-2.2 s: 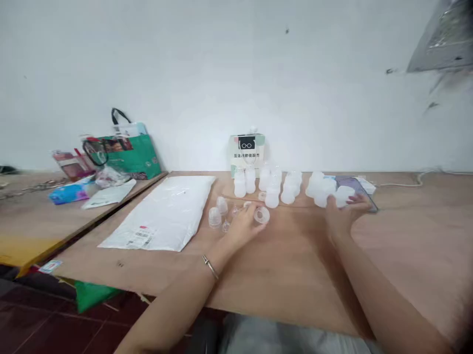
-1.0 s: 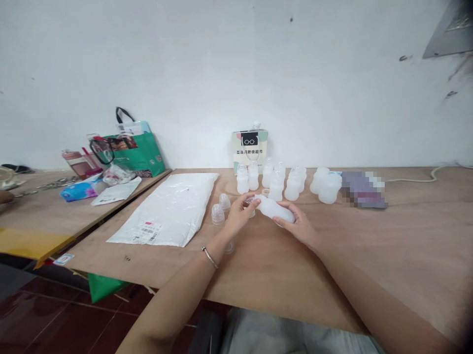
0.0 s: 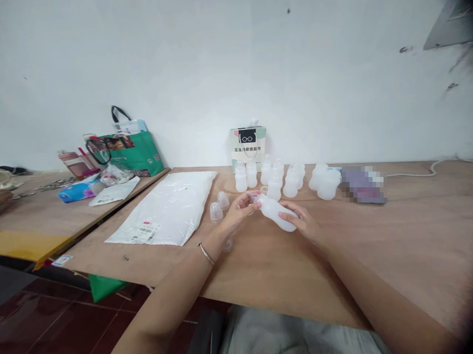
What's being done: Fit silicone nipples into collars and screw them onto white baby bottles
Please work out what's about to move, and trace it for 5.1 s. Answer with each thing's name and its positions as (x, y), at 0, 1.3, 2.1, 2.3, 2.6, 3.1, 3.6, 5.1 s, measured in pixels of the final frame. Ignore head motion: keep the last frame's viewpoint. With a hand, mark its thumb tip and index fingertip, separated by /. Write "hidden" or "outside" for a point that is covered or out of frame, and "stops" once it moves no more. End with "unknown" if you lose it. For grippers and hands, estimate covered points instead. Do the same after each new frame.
white baby bottle: (279, 214) (276, 221) (281, 225) (276, 224) (284, 233) (282, 234) (271, 220) (274, 216)
collar with silicone nipple: (260, 201) (266, 202) (264, 203) (264, 204) (269, 208) (269, 208) (274, 202) (275, 197)
left hand: (262, 205)/(262, 194) (264, 207)/(264, 193) (264, 205)/(266, 203) (266, 207)/(266, 202) (268, 214)/(276, 211) (267, 214)/(277, 206) (246, 188)/(248, 186) (278, 200)/(276, 188)
right hand: (277, 213)/(272, 209) (279, 221)/(266, 208) (279, 210)/(267, 222) (269, 225)/(265, 216) (285, 226)/(267, 234) (283, 227)/(267, 233) (265, 225)/(266, 207) (263, 227)/(263, 205)

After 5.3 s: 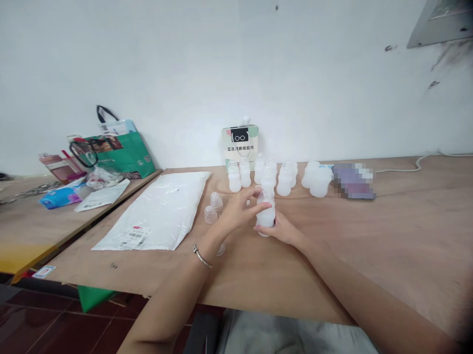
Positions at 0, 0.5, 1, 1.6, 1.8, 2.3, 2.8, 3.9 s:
white baby bottle: (265, 216) (265, 217) (267, 215) (284, 190) stops
collar with silicone nipple: (266, 198) (267, 198) (268, 196) (288, 174) (287, 174) (284, 176) stops
clear dome cap: (266, 194) (267, 193) (268, 191) (288, 169) stops
left hand: (269, 204)/(267, 195) (271, 207)/(268, 201) (267, 208)/(264, 189) (253, 197)/(251, 185) (252, 197)/(251, 186) (235, 188)/(238, 181) (223, 184)/(229, 178) (230, 204)/(233, 204)
right hand: (255, 227)/(256, 208) (256, 227)/(255, 209) (263, 222)/(263, 207) (278, 196)/(289, 192) (280, 194)/(294, 189) (243, 199)/(245, 191) (234, 199)/(236, 193) (254, 220)/(253, 223)

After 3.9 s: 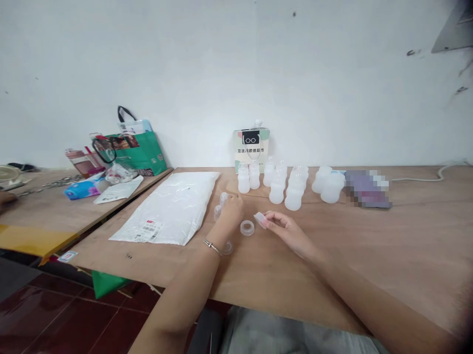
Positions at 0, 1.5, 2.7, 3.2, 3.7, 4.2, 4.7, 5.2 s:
white baby bottle: (332, 189) (332, 189) (332, 189) (332, 189) (332, 189) (330, 186) (304, 212) (275, 219)
translucent screw collar: (260, 218) (276, 211) (277, 220) (271, 216) (270, 218) (269, 218) (262, 198) (264, 199)
clear silicone nipple: hidden (274, 211) (277, 219) (274, 214) (272, 214) (270, 215) (261, 196) (264, 196)
left hand: (239, 205)/(242, 205) (279, 222)/(279, 207) (286, 229)/(280, 215) (276, 224)/(274, 210) (277, 228)/(276, 214) (277, 228)/(272, 213) (267, 201)/(264, 195) (269, 202)/(267, 194)
right hand: (264, 222)/(263, 224) (276, 216)/(276, 210) (274, 221)/(276, 218) (280, 210)/(282, 210) (323, 194)/(331, 186) (319, 194)/(342, 186) (298, 222)/(309, 205) (273, 226)/(272, 208)

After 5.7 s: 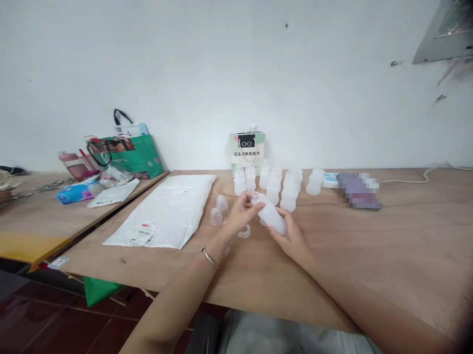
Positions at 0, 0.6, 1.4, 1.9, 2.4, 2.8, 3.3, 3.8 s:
white baby bottle: (272, 217) (273, 223) (274, 220) (271, 223) (271, 232) (271, 230) (272, 238) (268, 230)
translucent screw collar: (259, 201) (263, 203) (266, 201) (264, 203) (269, 210) (268, 209) (270, 214) (268, 216)
clear silicone nipple: (256, 197) (260, 198) (263, 195) (261, 198) (267, 203) (267, 202) (269, 207) (268, 210)
left hand: (264, 203)/(259, 199) (262, 207)/(267, 194) (262, 202)/(261, 191) (268, 207)/(264, 204) (273, 214)/(274, 211) (273, 212)/(275, 209) (273, 219)/(280, 215) (227, 196)/(223, 188)
right hand: (269, 225)/(273, 209) (272, 225)/(270, 215) (275, 224)/(274, 212) (274, 225)/(266, 214) (267, 236)/(264, 219) (266, 233)/(266, 218) (267, 241)/(262, 234) (262, 236)/(265, 214)

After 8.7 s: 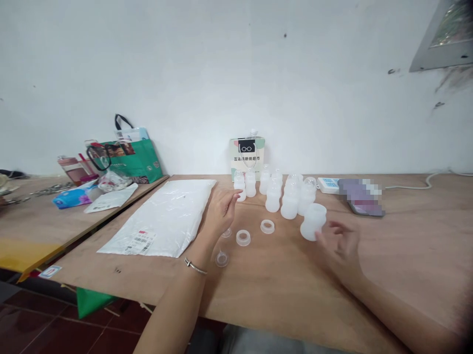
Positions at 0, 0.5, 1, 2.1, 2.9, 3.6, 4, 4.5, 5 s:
translucent screw collar: (243, 238) (243, 238) (245, 235) (266, 225) (268, 229) (262, 225) (264, 226) (261, 229) (265, 235)
clear silicone nipple: (222, 259) (222, 256) (282, 226) (269, 227) (269, 229) (263, 224) (264, 227) (262, 230) (265, 235)
left hand: (237, 197)/(244, 192) (251, 213)/(255, 212) (252, 242)/(249, 229) (270, 229)/(269, 220) (263, 224)/(270, 225) (265, 220)/(268, 222) (267, 227)/(267, 219) (275, 238)/(268, 226) (275, 242)/(270, 230)
right hand: (310, 234)/(323, 223) (225, 263)/(221, 259) (275, 229)/(281, 225) (273, 230)/(275, 226) (269, 228)/(265, 222) (274, 225)/(269, 218) (269, 230)/(269, 230) (269, 232)/(268, 234) (270, 237)/(268, 237)

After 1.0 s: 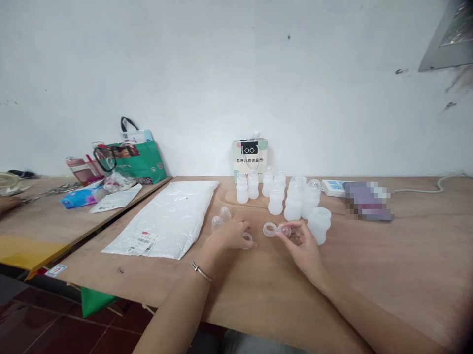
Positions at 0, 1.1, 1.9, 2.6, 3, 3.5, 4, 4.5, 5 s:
translucent screw collar: (248, 238) (269, 229) (271, 233) (265, 229) (266, 230) (264, 233) (267, 239) stops
clear silicone nipple: (285, 230) (272, 231) (271, 233) (265, 228) (267, 230) (264, 233) stops
left hand: (254, 246)/(251, 232) (273, 233)/(272, 224) (265, 227)/(272, 228) (267, 223)/(271, 225) (270, 231)/(269, 222) (277, 242)/(271, 230) (278, 246)/(273, 234) (277, 245)/(272, 233) (276, 244)/(272, 229)
right hand: (278, 233)/(284, 228) (276, 234)/(277, 229) (271, 232)/(267, 225) (277, 228)/(272, 221) (272, 233)/(271, 234) (272, 235)/(271, 238) (272, 241)/(271, 241) (273, 240)/(271, 240) (271, 237)/(267, 228)

